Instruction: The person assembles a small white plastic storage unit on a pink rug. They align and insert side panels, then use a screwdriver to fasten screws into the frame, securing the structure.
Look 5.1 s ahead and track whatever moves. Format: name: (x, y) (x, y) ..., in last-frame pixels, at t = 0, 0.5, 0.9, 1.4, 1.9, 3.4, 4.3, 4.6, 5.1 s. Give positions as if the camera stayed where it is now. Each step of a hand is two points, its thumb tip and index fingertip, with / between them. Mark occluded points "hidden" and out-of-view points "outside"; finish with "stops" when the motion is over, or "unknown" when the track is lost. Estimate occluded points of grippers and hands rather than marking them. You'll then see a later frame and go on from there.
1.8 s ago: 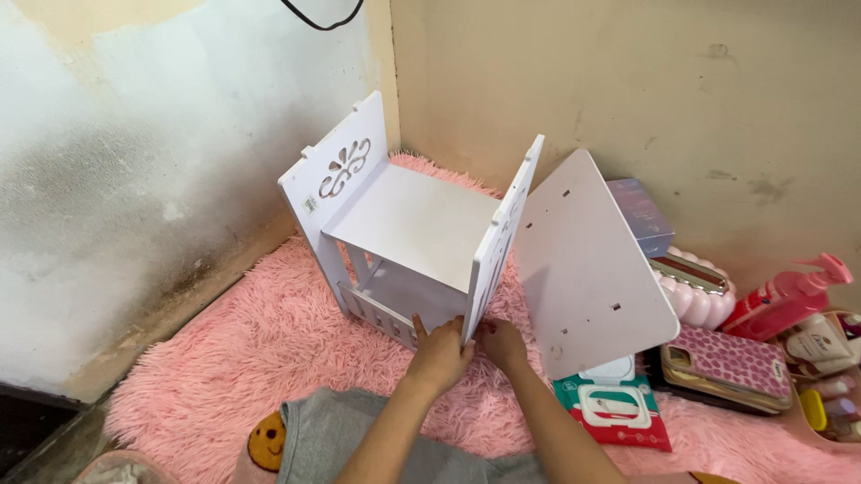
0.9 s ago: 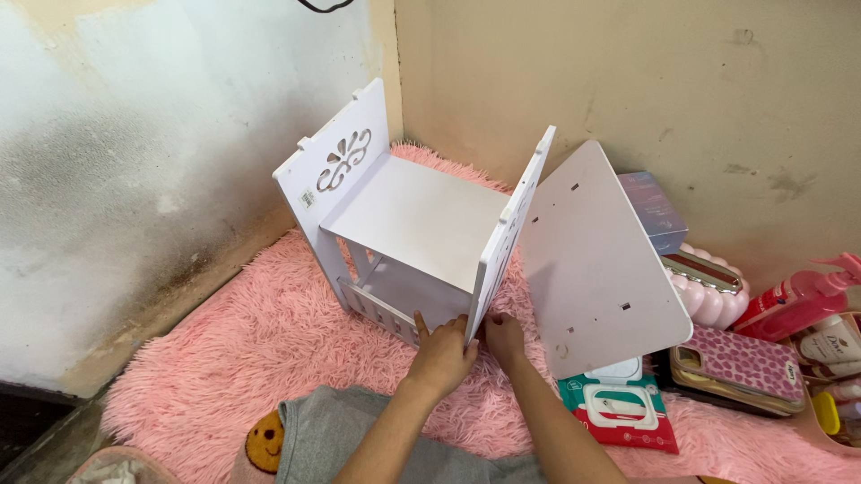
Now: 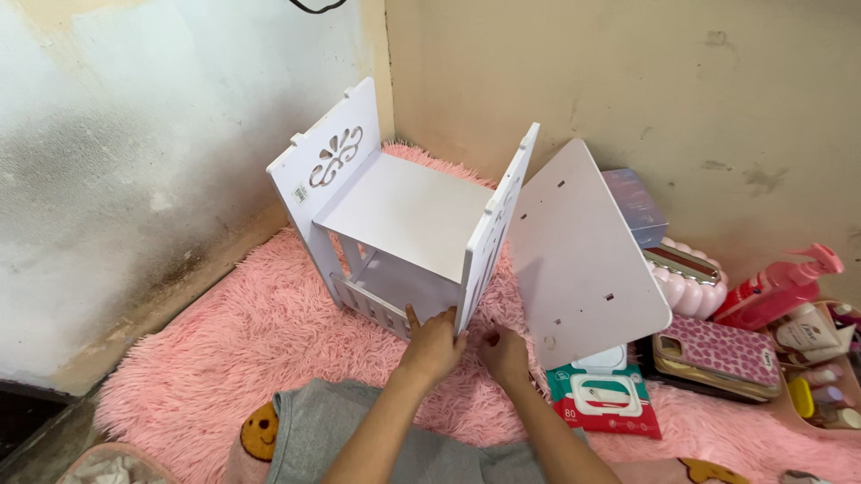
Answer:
screwdriver with dark red handle: hidden (520, 360) (516, 354) (523, 359) (553, 293) (552, 267) stops
left hand: (462, 333)/(457, 312) (466, 332)/(463, 312) (466, 329)/(463, 307) (468, 330)/(464, 312) (498, 303)/(468, 272) (477, 289)/(470, 286) stops
right hand: (484, 342)/(487, 338) (520, 368)/(528, 355) (526, 379)/(532, 364) (525, 371)/(539, 362) (556, 304)/(559, 300) (556, 279)/(561, 266) (557, 273)/(566, 267) (561, 282)/(572, 262) (550, 278)/(567, 255)

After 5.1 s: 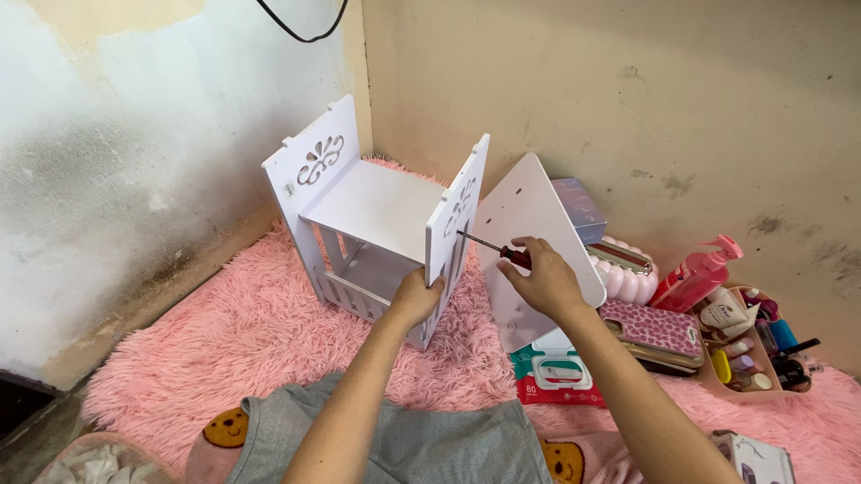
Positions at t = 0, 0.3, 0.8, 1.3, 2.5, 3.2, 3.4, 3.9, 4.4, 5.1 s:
screwdriver with dark red handle: (504, 251) (507, 255) (498, 239) (471, 249) (475, 234) (468, 244) (467, 243) (483, 236) (499, 255) (502, 253)
right hand: (501, 263)/(515, 245) (509, 268)/(519, 257) (478, 235)/(476, 243) (461, 230)/(463, 245) (460, 230)/(456, 239) (463, 226)/(460, 245) (463, 226)/(458, 242) (475, 239)/(474, 250) (496, 267)/(502, 259) (498, 257)/(503, 254)

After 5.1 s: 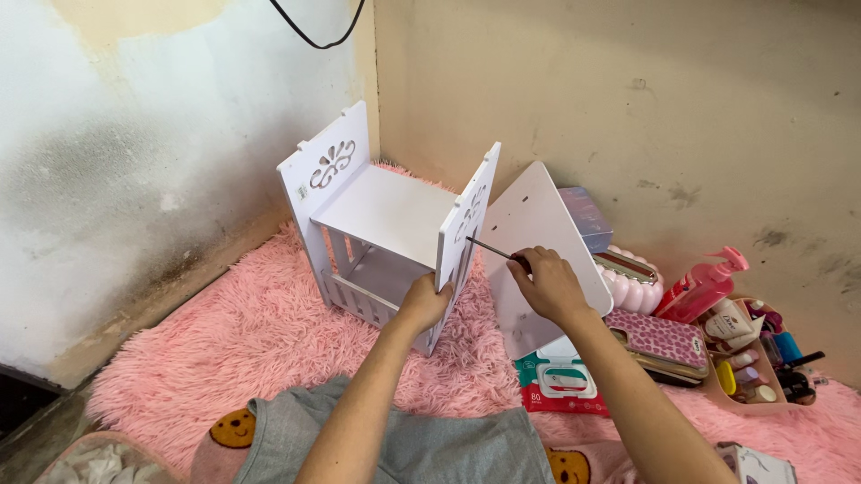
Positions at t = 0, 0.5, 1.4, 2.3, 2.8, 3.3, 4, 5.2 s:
screwdriver with dark red handle: (513, 258) (510, 253) (515, 247) (516, 250) (516, 249) (525, 252) (489, 239) (484, 351)
left hand: (451, 283)/(446, 281) (450, 282)/(445, 278) (451, 281)/(446, 280) (452, 284)/(447, 285) (453, 284)/(446, 284) (453, 284)/(446, 282) (452, 283)/(446, 284) (427, 331)/(432, 293)
right hand: (509, 262)/(513, 259) (509, 263)/(515, 258) (515, 253)/(516, 246) (517, 257)/(518, 251) (518, 261)/(524, 251) (524, 262)/(532, 256) (472, 230)/(473, 244) (476, 358)/(488, 362)

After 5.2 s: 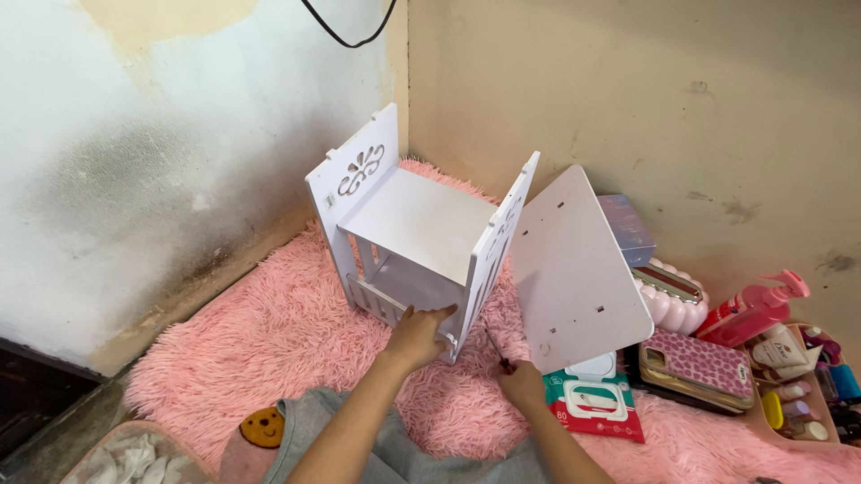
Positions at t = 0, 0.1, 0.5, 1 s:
screwdriver with dark red handle: (504, 363) (503, 366) (509, 374) (519, 386)
left hand: (449, 346)/(455, 305) (444, 341)/(455, 312) (436, 337)/(452, 325) (438, 339)/(454, 327)
right hand: (496, 369)/(508, 373) (495, 372)/(506, 376) (468, 352)/(473, 320) (465, 356)/(467, 311)

